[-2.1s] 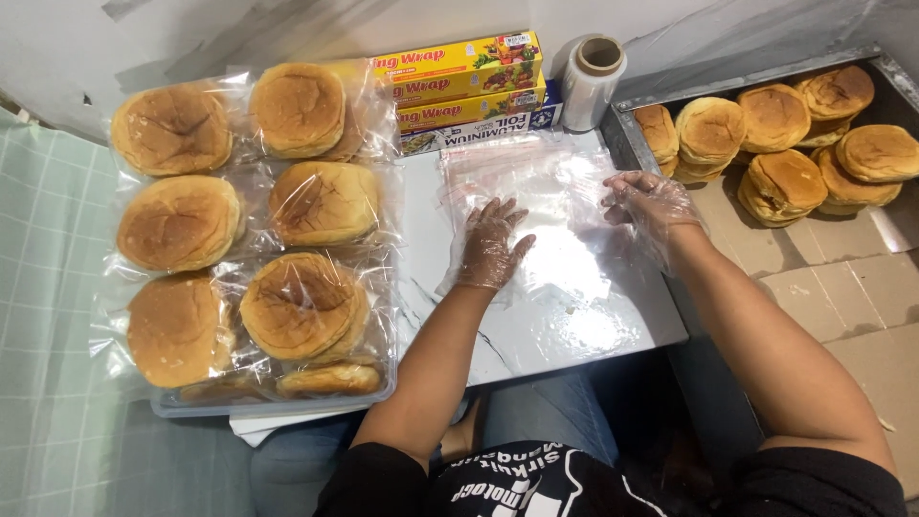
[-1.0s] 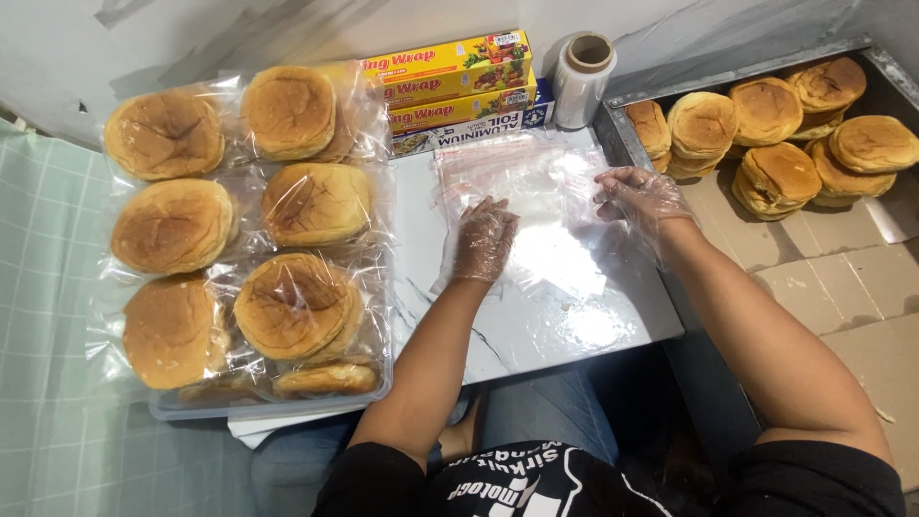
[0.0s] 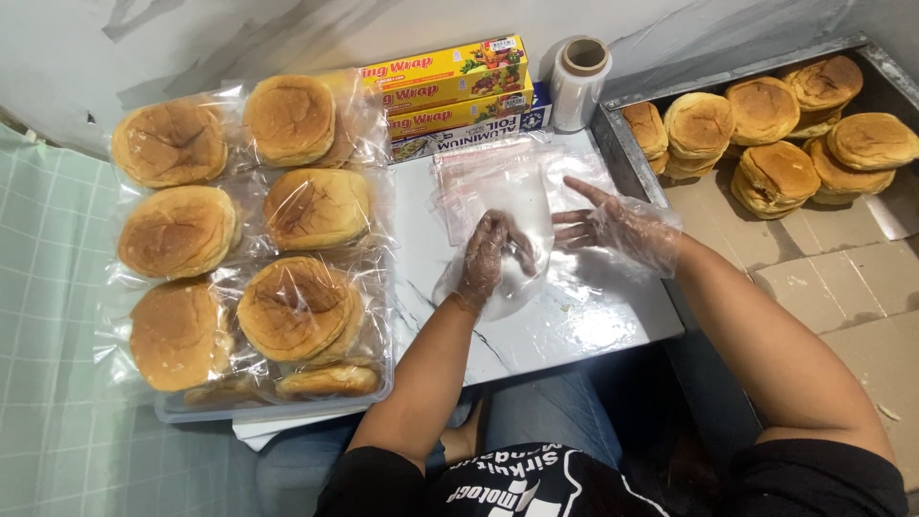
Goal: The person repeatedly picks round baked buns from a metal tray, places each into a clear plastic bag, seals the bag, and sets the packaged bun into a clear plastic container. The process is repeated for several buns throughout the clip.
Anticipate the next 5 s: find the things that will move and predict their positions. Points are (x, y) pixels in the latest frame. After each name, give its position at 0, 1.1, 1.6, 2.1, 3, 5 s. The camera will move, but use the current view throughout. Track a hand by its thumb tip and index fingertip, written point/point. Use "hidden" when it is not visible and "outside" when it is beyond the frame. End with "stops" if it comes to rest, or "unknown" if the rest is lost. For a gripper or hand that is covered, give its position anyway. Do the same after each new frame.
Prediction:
clear plastic bag: (510, 230) (548, 215) (532, 218) (538, 224) (530, 223) (548, 227)
left hand: (499, 219)/(515, 229) (492, 207)/(494, 202) (518, 216)/(467, 176) (538, 245)/(532, 247) (530, 230)/(517, 244) (484, 221)/(493, 192)
right hand: (621, 195)/(565, 178) (585, 208)/(588, 170) (570, 222)/(574, 172) (560, 237)/(543, 229) (543, 250)/(534, 223) (812, 132)/(829, 119)

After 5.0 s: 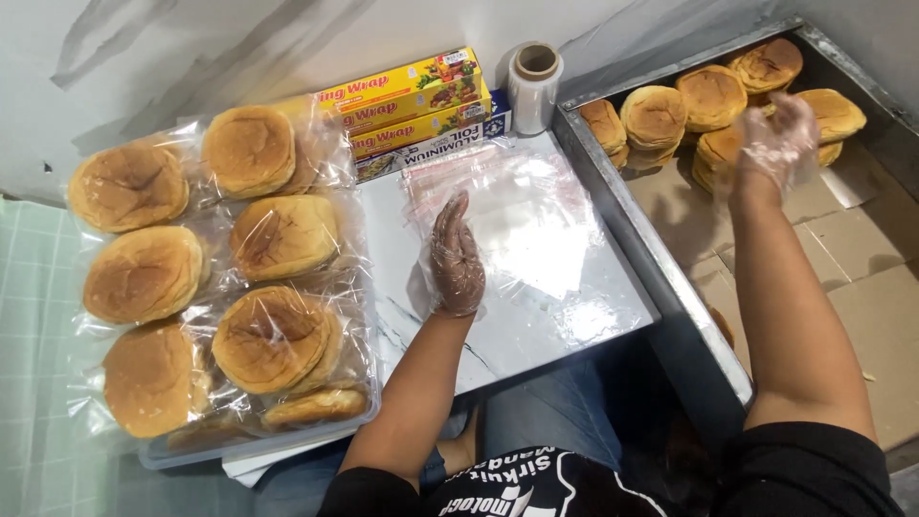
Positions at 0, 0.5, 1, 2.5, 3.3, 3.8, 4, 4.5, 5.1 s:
round golden bun: (724, 149) (730, 152) (728, 156) (544, 225) (518, 205) (520, 190) (523, 204) (523, 209) (473, 203)
clear plastic bag: (520, 230) (519, 230) (519, 229) (518, 238) (518, 222) (525, 213) (528, 217) (535, 216) (486, 201)
left hand: (457, 230)/(462, 202) (457, 227)/(459, 201) (461, 227)/(465, 203) (489, 229)/(495, 205) (486, 243)/(509, 221) (526, 276)/(531, 245) (459, 223)/(409, 204) (501, 212)/(490, 195) (481, 211)/(455, 199)
right hand: (760, 115)/(773, 101) (739, 230)/(745, 187) (734, 163)/(746, 172) (573, 229)/(551, 193) (542, 227)/(544, 187) (539, 227)/(541, 176) (550, 228)/(548, 175) (537, 234)/(543, 181) (594, 166)/(581, 138)

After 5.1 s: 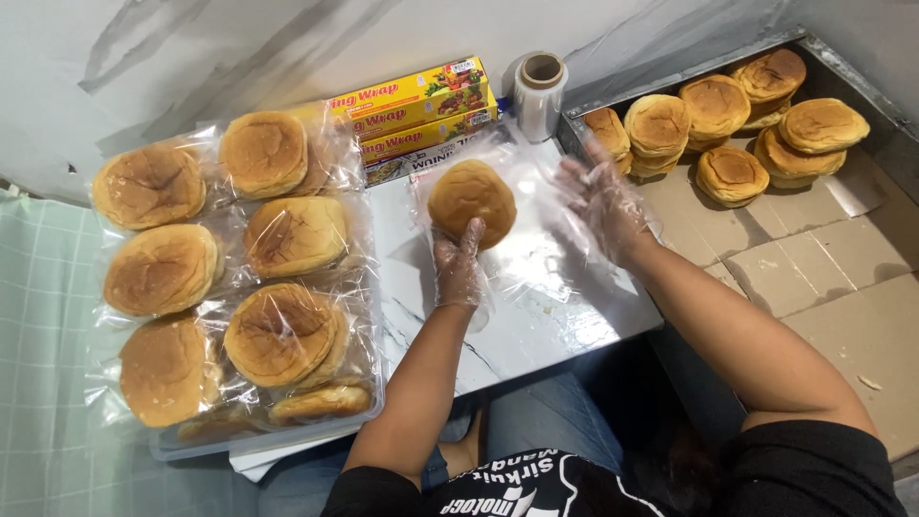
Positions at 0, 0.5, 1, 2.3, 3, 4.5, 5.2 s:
round golden bun: (471, 204) (497, 210) (525, 243) (524, 244) (511, 254) (532, 264) (510, 248)
clear plastic bag: (485, 204) (505, 216) (526, 246) (526, 247) (519, 256) (532, 267) (516, 251)
left hand: (480, 214)/(456, 202) (503, 219)/(476, 208) (487, 220)/(481, 205) (466, 226)/(469, 245) (480, 238)/(479, 253) (479, 225)/(490, 227) (456, 222)/(474, 230)
right hand: (591, 171)/(580, 143) (550, 192)/(529, 179) (535, 200)/(516, 209) (574, 199)/(582, 203) (515, 265)/(499, 231) (536, 266)/(527, 238) (544, 229)/(546, 219)

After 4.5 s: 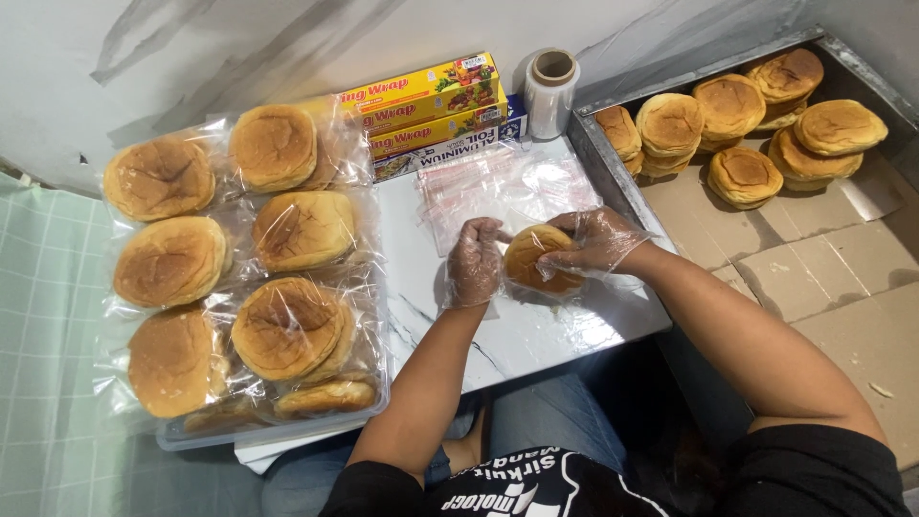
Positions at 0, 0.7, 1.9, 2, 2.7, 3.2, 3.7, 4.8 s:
round golden bun: (541, 261) (520, 245) (295, 265) (260, 232) (290, 223) (285, 231) stops
clear plastic bag: (541, 264) (525, 248) (299, 265) (277, 231) (303, 226) (297, 232) stops
left hand: (489, 221)/(501, 223) (466, 218)/(484, 226) (209, 245)/(247, 247) (148, 201)/(189, 209) (221, 199)/(183, 201) (513, 274)/(504, 255) (529, 257)/(499, 216) (508, 239)/(506, 236)
right hand: (547, 264)/(537, 235) (555, 226)/(557, 216) (567, 186)/(570, 225) (565, 189)/(567, 227) (564, 193)/(567, 225) (562, 199)/(561, 217) (563, 205)/(563, 224) (559, 213)/(556, 220)

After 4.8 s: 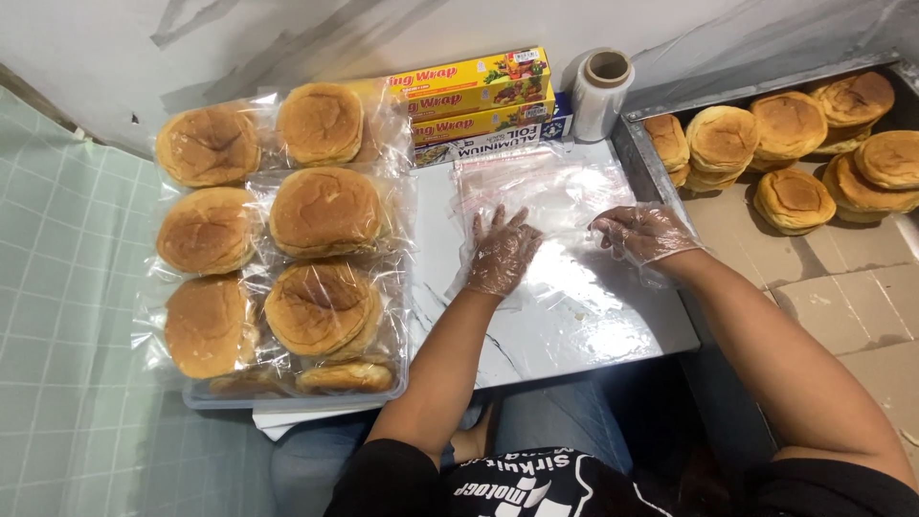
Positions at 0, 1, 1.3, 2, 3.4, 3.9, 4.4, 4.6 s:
clear plastic bag: (557, 234) (552, 236) (552, 236) (557, 236) (563, 239) (568, 253) (573, 277) (569, 288)
left hand: (539, 241)/(537, 237) (551, 257)/(545, 239) (543, 242)/(541, 239) (528, 249)/(539, 233) (530, 218)/(531, 215) (542, 226)/(532, 232) (542, 236)/(527, 233) (542, 238)/(528, 233)
right hand: (598, 221)/(593, 228) (593, 230)/(590, 230) (593, 234)/(588, 232) (590, 245)/(587, 210) (601, 235)/(602, 191) (601, 231)/(605, 183) (603, 224)/(600, 208) (607, 221)/(602, 203)

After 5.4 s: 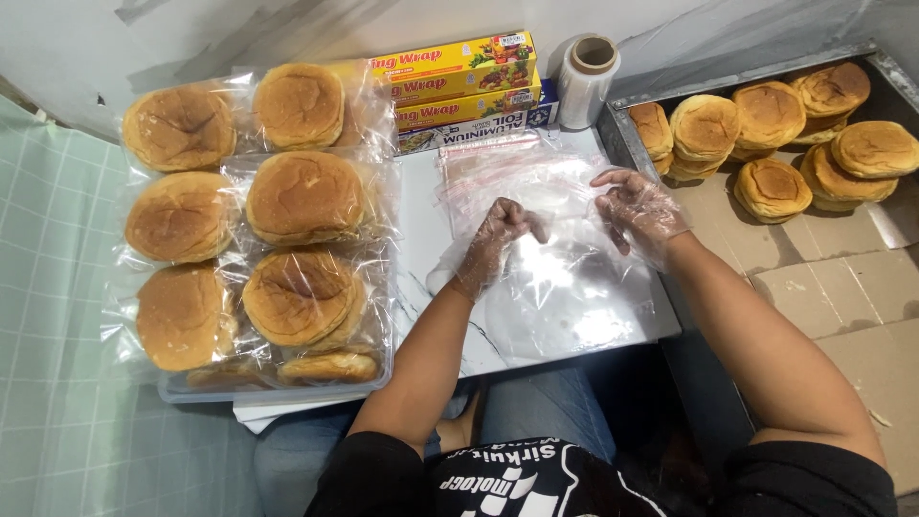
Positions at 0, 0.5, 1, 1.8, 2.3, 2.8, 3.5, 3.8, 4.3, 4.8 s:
clear plastic bag: (563, 279) (570, 279) (564, 280) (570, 276) (570, 272) (577, 273) (578, 274) (580, 279) (582, 286) (574, 284)
round creased golden bun: (773, 188) (773, 188) (773, 188) (773, 188) (773, 188) (774, 186) (754, 183) (822, 164) (595, 184) (587, 235)
left hand: (527, 224)/(514, 218) (539, 221)/(535, 231) (521, 214)/(522, 226) (530, 213)/(534, 220) (527, 212)/(532, 220) (529, 218)/(531, 224) (529, 226)/(531, 225) (540, 232)/(539, 236) (559, 257)/(554, 254) (546, 237)/(540, 234)
right hand: (600, 202)/(596, 183) (601, 197)/(601, 178) (574, 259)/(555, 214) (581, 226)/(570, 195) (703, 129)/(718, 106) (767, 190)/(795, 200) (756, 198)/(750, 180) (838, 183)/(833, 173) (617, 189)/(620, 165) (609, 229)/(600, 190)

